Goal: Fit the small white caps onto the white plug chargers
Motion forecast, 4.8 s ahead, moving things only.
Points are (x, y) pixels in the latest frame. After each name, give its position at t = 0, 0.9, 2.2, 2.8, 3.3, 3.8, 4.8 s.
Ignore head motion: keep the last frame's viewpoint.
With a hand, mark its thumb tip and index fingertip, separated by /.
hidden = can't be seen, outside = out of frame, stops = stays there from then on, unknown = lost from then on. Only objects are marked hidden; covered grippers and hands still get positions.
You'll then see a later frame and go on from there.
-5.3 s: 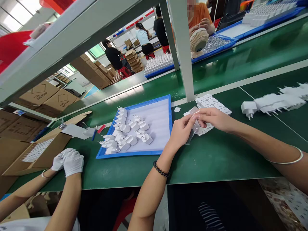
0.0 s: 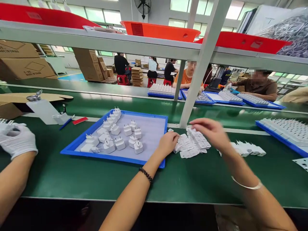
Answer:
white plug charger: hidden (178, 144) (182, 135) (190, 137) (191, 133) stops
left hand: (177, 136)/(180, 137) (175, 149)/(180, 145) (189, 138)/(184, 135) (188, 131)/(192, 134) (196, 140)/(194, 135) stops
right hand: (190, 129)/(188, 126) (190, 131)/(188, 134) (189, 135)/(191, 136) (196, 132)/(195, 132) (197, 134)/(196, 131) (196, 135)/(195, 133) (195, 136)/(194, 131)

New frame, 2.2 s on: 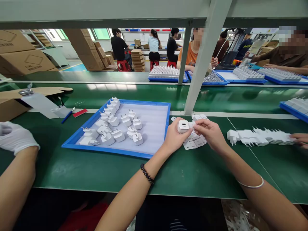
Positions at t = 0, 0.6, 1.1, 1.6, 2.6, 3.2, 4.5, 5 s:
white plug charger: (183, 127) (191, 132) (192, 128) (192, 128) (192, 128) (191, 130) (189, 135) (190, 138)
small white cap: (192, 124) (199, 123) (199, 127) (199, 127) (199, 128) (199, 130) (190, 136) (191, 139)
left hand: (193, 129)/(187, 125) (191, 122)/(196, 124) (201, 132)/(199, 126) (199, 131)/(198, 127) (200, 131)/(199, 126) (201, 135)/(199, 128) (202, 145)/(194, 133) (204, 156)/(195, 130)
right hand: (193, 125)/(195, 126) (202, 123)/(200, 122) (203, 124)/(202, 121) (201, 126)/(200, 123) (199, 128)/(199, 120) (198, 129)/(200, 125) (196, 135)/(188, 130) (195, 145)/(185, 132)

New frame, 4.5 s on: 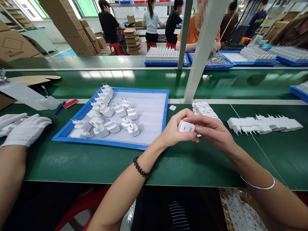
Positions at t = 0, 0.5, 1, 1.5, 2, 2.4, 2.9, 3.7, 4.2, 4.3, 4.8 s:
white plug charger: (186, 127) (188, 130) (194, 127) (195, 125) (193, 127) (194, 122) (179, 117) (152, 118) (140, 118) stops
white plug charger: hidden hidden hidden hidden hidden hidden hidden (255, 123) (255, 123) (255, 123) (249, 127)
small white cap: (188, 128) (189, 132) (197, 127) (196, 126) (194, 126) (195, 122) (184, 117) hidden hidden hidden hidden
left hand: (202, 137)/(192, 124) (203, 150)/(194, 120) (205, 139)/(205, 122) (205, 135)/(202, 123) (206, 128)/(201, 123) (198, 123)/(201, 121) (184, 122)/(182, 112) (158, 114)/(155, 110) (185, 132)/(183, 125) (186, 133)/(183, 127) (188, 133)/(185, 129)
right hand: (195, 127)/(185, 121) (193, 138)/(183, 123) (193, 131)/(194, 122) (191, 131)/(192, 118) (190, 129)/(188, 119) (187, 130)/(190, 116) (187, 122)/(187, 107) (182, 123)/(180, 124) (188, 122)/(187, 121) (201, 114)/(202, 113) (226, 120)/(244, 112)

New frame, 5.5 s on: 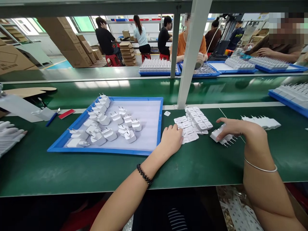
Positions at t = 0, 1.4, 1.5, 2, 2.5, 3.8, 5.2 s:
white plug charger: (217, 135) (196, 152) (196, 152) (193, 155) (194, 133) (189, 123) (185, 125)
white plug charger: (223, 135) (203, 149) stops
white plug charger: (229, 134) (210, 145) stops
small white cap: hidden hidden hidden (192, 119) (194, 116) (198, 119) (193, 125)
left hand: (181, 137)/(180, 134) (187, 147)/(189, 133) (188, 156)/(197, 143) (187, 154)/(194, 150) (201, 142)/(194, 130) (193, 129)/(193, 121) (194, 130)/(196, 122)
right hand: (216, 138)/(216, 123) (190, 119)/(192, 122) (190, 119)/(192, 122) (190, 119)/(191, 122) (190, 115)/(192, 112) (199, 119)/(196, 115) (193, 126)/(190, 121)

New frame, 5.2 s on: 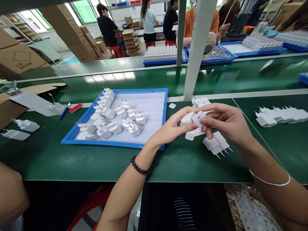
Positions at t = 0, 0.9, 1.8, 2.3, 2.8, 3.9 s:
white plug charger: (190, 119) (189, 119) (190, 123) (190, 123) (190, 122) (188, 125)
small white cap: (199, 119) (199, 120) (199, 124) (198, 124) (198, 122) (190, 125)
left hand: (200, 125)/(204, 115) (200, 126)/(204, 115) (202, 133)/(205, 120) (202, 132)/(205, 120) (203, 131)/(204, 119) (197, 136)/(193, 125)
right hand: (200, 120)/(196, 114) (200, 122)/(197, 114) (199, 124)/(201, 114) (197, 124)/(202, 114) (197, 122)/(201, 114) (189, 133)/(182, 120)

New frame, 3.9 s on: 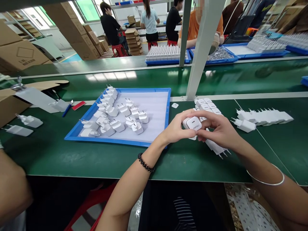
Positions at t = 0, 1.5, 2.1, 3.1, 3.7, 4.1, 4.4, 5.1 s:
white plug charger: (192, 124) (195, 120) (195, 126) (168, 102) (153, 118) stops
white plug charger: (215, 147) (215, 147) (215, 147) (215, 147) (215, 147) (215, 146) (214, 151) (191, 112)
small white cap: (194, 124) (196, 120) (195, 127) (173, 100) hidden hidden hidden hidden
left hand: (201, 135)/(197, 124) (196, 123)/(196, 121) (197, 124)/(197, 124) (175, 106)/(171, 101) (178, 115)/(178, 115) (203, 142)/(213, 138) (211, 156)/(209, 146) (202, 113)/(193, 112)
right hand: (193, 131)/(186, 119) (190, 132)/(189, 117) (190, 137)/(190, 123) (197, 116)/(198, 115) (195, 127)/(194, 126) (201, 113)/(205, 114) (199, 112)/(204, 113) (200, 110)/(201, 107)

